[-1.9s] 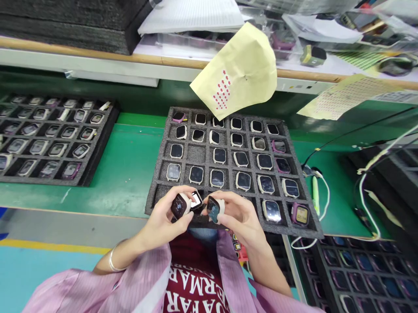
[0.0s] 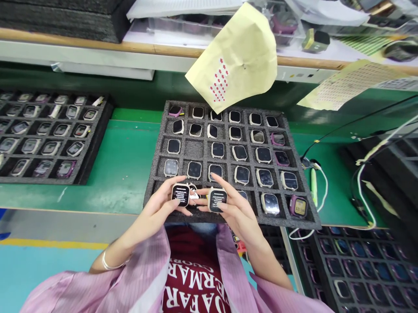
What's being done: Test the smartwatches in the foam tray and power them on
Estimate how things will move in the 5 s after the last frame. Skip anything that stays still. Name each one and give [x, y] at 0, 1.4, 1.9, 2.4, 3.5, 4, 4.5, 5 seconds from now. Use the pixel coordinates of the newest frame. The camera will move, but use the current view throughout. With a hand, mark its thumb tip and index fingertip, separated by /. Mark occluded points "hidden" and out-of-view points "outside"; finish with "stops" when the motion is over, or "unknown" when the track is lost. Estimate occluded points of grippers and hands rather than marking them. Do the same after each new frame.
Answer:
silver smartwatch: [180, 195] [177, 196] [179, 199] [181, 199] [185, 198] [189, 197] [187, 197] [187, 204]
silver smartwatch: hidden hidden hidden hidden [233, 196] [235, 204] [233, 207] [236, 208]
left hand: [181, 196]/[187, 177] [183, 199]/[185, 181] [186, 203]/[187, 183] [187, 203]/[188, 184] [198, 200]/[193, 187] [203, 201]/[198, 187] [200, 197]/[196, 189] [199, 205]/[198, 188]
right hand: [217, 201]/[212, 173] [211, 204]/[212, 186] [224, 199]/[221, 184] [216, 212]/[212, 187] [238, 194]/[225, 177] [244, 215]/[234, 194] [240, 216]/[231, 192] [237, 217]/[231, 193]

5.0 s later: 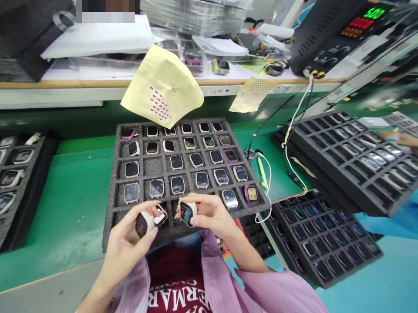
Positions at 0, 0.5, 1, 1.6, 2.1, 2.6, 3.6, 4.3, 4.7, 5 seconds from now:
silver smartwatch: [144, 224] [146, 220] [141, 229] [148, 213] [153, 213] [154, 216] [147, 221] [141, 227] [144, 224] [145, 223]
silver smartwatch: [187, 213] [184, 211] [182, 214] [182, 206] [181, 207] [181, 209] [176, 214] stops
left hand: [157, 221]/[155, 203] [157, 218]/[155, 199] [153, 227]/[151, 202] [147, 214]/[152, 191] [154, 214]/[158, 192] [160, 214]/[161, 194] [159, 221]/[156, 206] [153, 225]/[152, 218] stops
right hand: [189, 221]/[182, 200] [187, 221]/[181, 198] [187, 224]/[180, 203] [191, 202]/[181, 185] [187, 204]/[180, 187] [186, 205]/[180, 189] [187, 213]/[178, 198] [183, 216]/[176, 200] [182, 220]/[175, 202] [182, 220]/[175, 202]

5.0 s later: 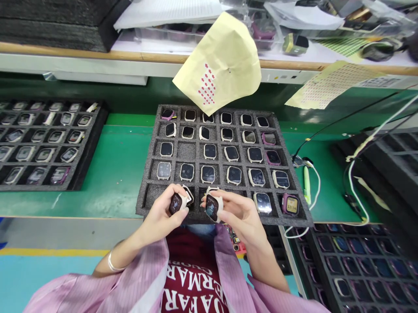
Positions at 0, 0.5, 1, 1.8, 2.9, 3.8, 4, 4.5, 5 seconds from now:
silver smartwatch: [176, 203] [173, 204] [183, 194] [183, 198] [179, 199] [182, 202] [183, 202] [185, 210] [185, 208]
silver smartwatch: [213, 207] [212, 209] [215, 199] [216, 202] [242, 203] stops
silver smartwatch: [263, 203] [263, 203] [263, 203] [263, 203] hidden [279, 206] [243, 202] [230, 228] [222, 218]
left hand: [186, 208]/[185, 201] [185, 208]/[180, 201] [179, 198]/[188, 178] [182, 201]/[190, 181] [185, 205]/[188, 181] [196, 206]/[194, 183] [198, 206]/[194, 182] [193, 213]/[194, 202] [193, 212]/[194, 201]
right hand: [216, 212]/[209, 193] [216, 216]/[210, 196] [219, 200]/[214, 177] [214, 201]/[211, 181] [236, 208]/[236, 187] [278, 201]/[273, 189] [255, 197]/[237, 180] [237, 243]/[229, 219] [229, 227]/[221, 204]

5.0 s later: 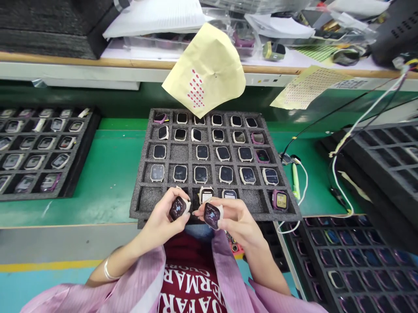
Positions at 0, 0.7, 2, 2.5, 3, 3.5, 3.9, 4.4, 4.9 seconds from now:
silver smartwatch: [178, 208] [176, 207] [175, 198] [178, 200] [178, 201] [175, 201] [182, 204] [186, 204] [184, 207]
silver smartwatch: [212, 215] [210, 215] [209, 200] [211, 202] [211, 203] [267, 199] [254, 202] stops
purple smartwatch: [281, 200] [281, 200] [281, 200] [281, 200] [281, 200] [281, 200] [278, 200] [275, 200] [243, 202]
left hand: [186, 211]/[186, 200] [187, 209]/[184, 201] [181, 203]/[182, 181] [178, 202]/[181, 187] [177, 206]/[183, 186] [179, 208]/[180, 187] [187, 211]/[187, 189] [199, 213]/[194, 185] [193, 211]/[194, 197]
right hand: [219, 223]/[211, 201] [215, 226]/[208, 202] [214, 203]/[207, 185] [214, 201]/[208, 180] [207, 208]/[206, 181] [261, 204]/[262, 190] [267, 215]/[267, 195] [274, 197]/[282, 188] [249, 199]/[237, 184]

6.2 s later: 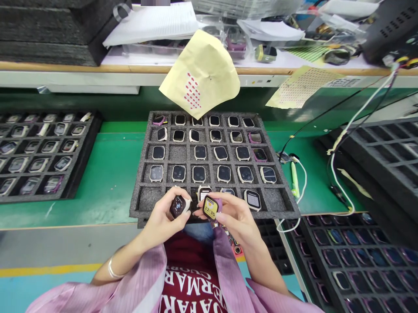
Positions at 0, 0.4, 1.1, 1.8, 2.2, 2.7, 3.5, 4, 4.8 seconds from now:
silver smartwatch: [179, 206] [180, 208] [177, 214] [177, 201] [181, 202] [182, 204] [180, 203] [165, 199] [173, 197]
purple smartwatch: [211, 207] [212, 211] [210, 211] [210, 204] [212, 202] [212, 205] [213, 209] [281, 199] [277, 199]
left hand: [188, 210]/[189, 204] [189, 213]/[189, 203] [188, 217]/[185, 208] [177, 200]/[183, 186] [179, 207]/[187, 187] [184, 207]/[189, 189] [183, 201]/[186, 191] [172, 210]/[172, 183] [186, 203]/[182, 178]
right hand: [215, 215]/[209, 194] [215, 221]/[208, 196] [214, 221]/[208, 197] [215, 204]/[208, 183] [216, 203]/[211, 181] [213, 203]/[209, 184] [224, 202]/[212, 187] [268, 204]/[274, 186] [266, 170]/[268, 171]

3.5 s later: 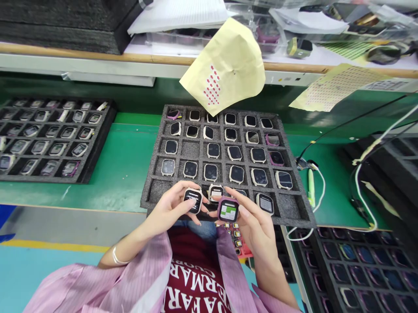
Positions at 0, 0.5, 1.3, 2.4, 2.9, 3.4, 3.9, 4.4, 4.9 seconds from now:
silver smartwatch: [193, 201] [178, 195] [185, 194] [189, 202] [189, 203] [187, 205] [187, 207] [185, 201] [183, 210]
purple smartwatch: [228, 210] [300, 207] [296, 207] stops
silver smartwatch: [284, 180] [284, 180] [294, 180] [222, 210] [219, 211] [219, 212] [220, 217] [219, 210] [218, 213]
left hand: [196, 199]/[199, 189] [184, 207]/[186, 179] [198, 201]/[195, 175] [199, 209]/[204, 192] [198, 210]/[203, 191] [198, 210]/[202, 194] [197, 215]/[204, 194] [194, 208]/[199, 189] [194, 217]/[199, 192]
right hand: [239, 205]/[226, 187] [284, 212]/[292, 194] [284, 176]/[286, 176] [224, 218]/[217, 194] [220, 225]/[212, 195] [219, 223]/[212, 198] [221, 230]/[214, 202] [218, 221]/[212, 196] [219, 225]/[213, 199]

